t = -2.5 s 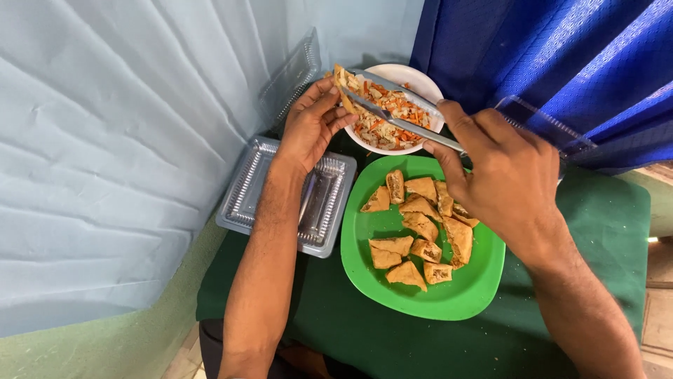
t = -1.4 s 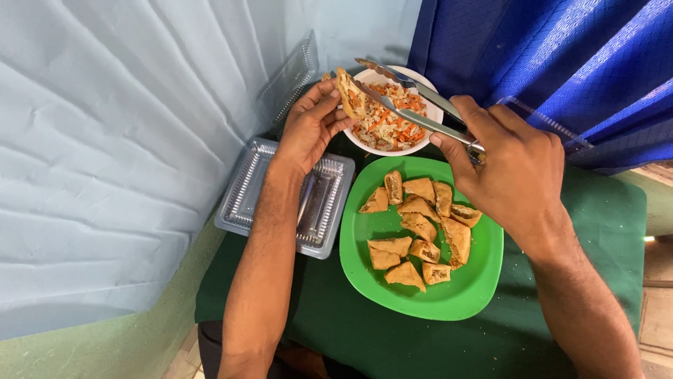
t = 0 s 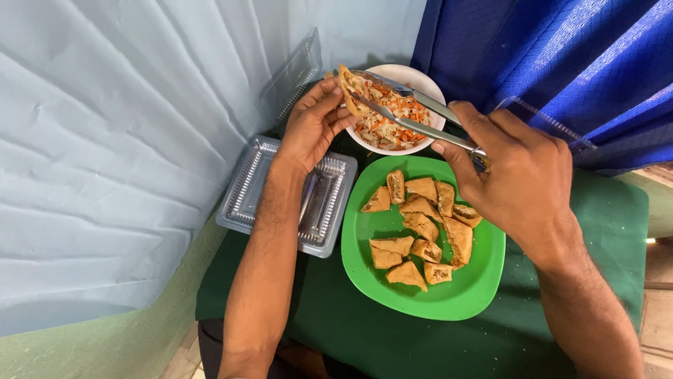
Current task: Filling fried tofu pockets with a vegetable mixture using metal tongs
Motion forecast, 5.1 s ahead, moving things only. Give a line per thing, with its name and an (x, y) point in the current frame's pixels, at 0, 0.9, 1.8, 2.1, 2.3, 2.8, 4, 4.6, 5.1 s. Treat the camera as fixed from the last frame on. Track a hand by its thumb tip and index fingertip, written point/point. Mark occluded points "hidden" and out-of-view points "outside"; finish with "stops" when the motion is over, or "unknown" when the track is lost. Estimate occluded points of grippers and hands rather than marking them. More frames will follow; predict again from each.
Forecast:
right hand: (451, 140)/(461, 101) (446, 137)/(461, 101) (446, 137)/(453, 101) (442, 131)/(452, 98) (444, 131)/(453, 98) (438, 128)/(450, 98) (442, 138)/(447, 106) (445, 139)/(456, 108) (452, 138)/(457, 110)

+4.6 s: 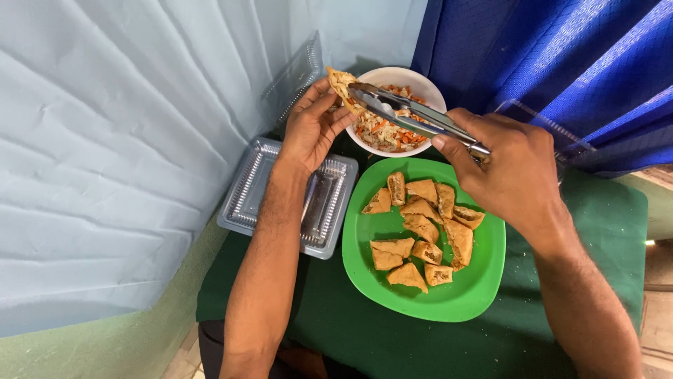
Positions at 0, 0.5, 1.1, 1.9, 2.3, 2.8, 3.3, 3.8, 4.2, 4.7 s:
metal tongs: (419, 118) (424, 117) (432, 127) (427, 114) (419, 116) (437, 105) (430, 126) (423, 122) (436, 114) (430, 105)
left hand: (331, 96)/(335, 80) (328, 94)/(335, 77) (322, 94)/(325, 85) (332, 103)/(339, 89) (341, 103)/(349, 92) (338, 104)/(344, 92) (325, 94)/(329, 88) (326, 94)/(331, 88) (330, 99)/(338, 88) (335, 101)/(342, 86)
right hand: (446, 140)/(457, 110) (453, 139)/(458, 111) (448, 147)/(453, 125) (461, 136)/(469, 107) (449, 138)/(454, 110) (469, 132)/(473, 98) (451, 147)/(459, 124) (441, 143)/(448, 123) (462, 132)/(471, 109) (457, 126)/(460, 98)

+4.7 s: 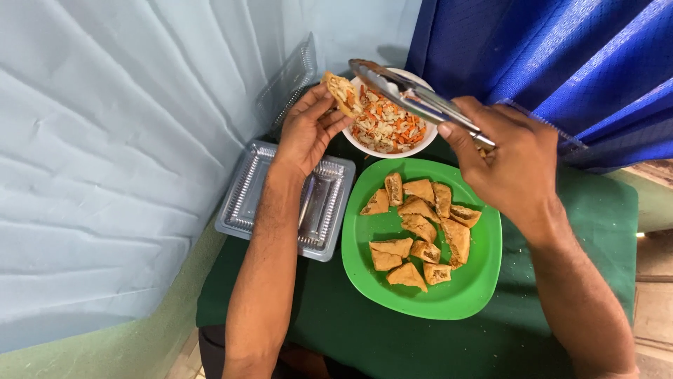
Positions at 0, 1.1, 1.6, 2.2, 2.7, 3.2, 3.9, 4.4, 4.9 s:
metal tongs: (422, 103) (420, 130) (432, 114) (424, 118) (424, 121) (419, 117) (418, 111) (417, 118) (434, 126)
right hand: (449, 124)/(451, 96) (437, 147)/(441, 129) (453, 136)/(470, 107) (451, 136)/(455, 123) (456, 140)/(467, 111) (444, 136)/(452, 112) (450, 133)/(449, 108) (443, 138)/(446, 112) (454, 143)/(462, 125)

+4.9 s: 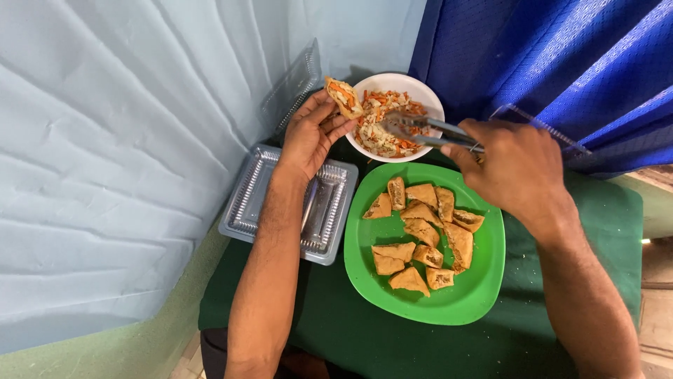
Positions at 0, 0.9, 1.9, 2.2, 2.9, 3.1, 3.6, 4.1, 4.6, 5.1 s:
metal tongs: (436, 132) (438, 108) (429, 126) (433, 122) (418, 130) (415, 129) (412, 130) (424, 123) (415, 131) (432, 124)
right hand: (456, 148)/(465, 130) (469, 131)/(468, 107) (456, 143)/(466, 117) (464, 141)/(474, 114) (443, 151)/(457, 119) (443, 148)/(453, 119) (436, 152)/(447, 120) (456, 143)/(459, 114) (443, 154)/(447, 123) (463, 139)/(468, 115)

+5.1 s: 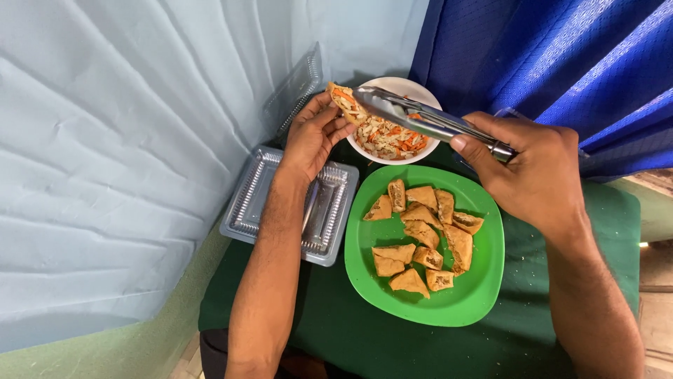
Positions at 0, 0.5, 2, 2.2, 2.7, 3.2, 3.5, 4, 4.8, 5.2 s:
metal tongs: (433, 123) (426, 131) (440, 120) (427, 134) (434, 119) (418, 126) (426, 121) (420, 124) (416, 122) (427, 113)
right hand: (465, 139)/(470, 115) (453, 149)/(460, 119) (462, 139)/(469, 117) (450, 150)/(450, 128) (450, 140)/(464, 117) (437, 145)/(449, 123) (444, 142)/(456, 119) (449, 143)/(448, 122) (437, 149)/(447, 122) (450, 141)/(453, 109)

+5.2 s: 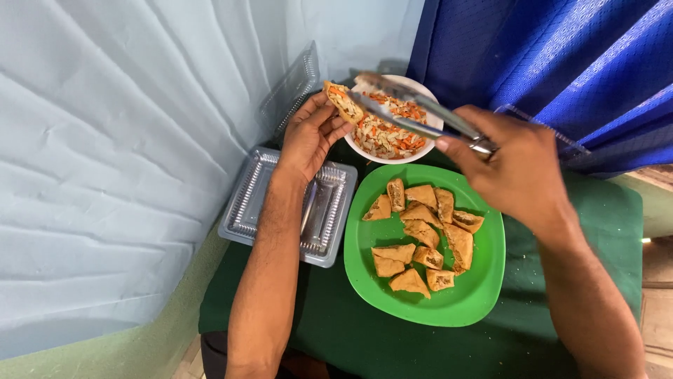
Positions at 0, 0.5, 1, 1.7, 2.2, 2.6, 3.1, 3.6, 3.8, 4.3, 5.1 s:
metal tongs: (424, 115) (422, 121) (417, 126) (417, 121) (413, 117) (405, 117) (397, 117) (397, 125) (396, 126) (399, 121) (411, 116)
left hand: (329, 108)/(335, 95) (330, 105)/(331, 97) (330, 103)/(333, 97) (332, 107)/(338, 95) (331, 105)/(337, 95) (331, 106)/(337, 95) (324, 99)/(335, 88) (327, 103)/(330, 95) (327, 104)/(330, 96) (324, 101)/(329, 93) (317, 100)/(320, 93)
right hand: (446, 142)/(450, 110) (442, 147)/(453, 119) (436, 146)/(444, 123) (444, 144)/(443, 124) (436, 146)/(449, 104) (434, 154)/(436, 113) (431, 151)/(434, 125) (441, 152)/(431, 134) (436, 154)/(425, 138) (431, 157)/(424, 147) (438, 145)/(444, 166)

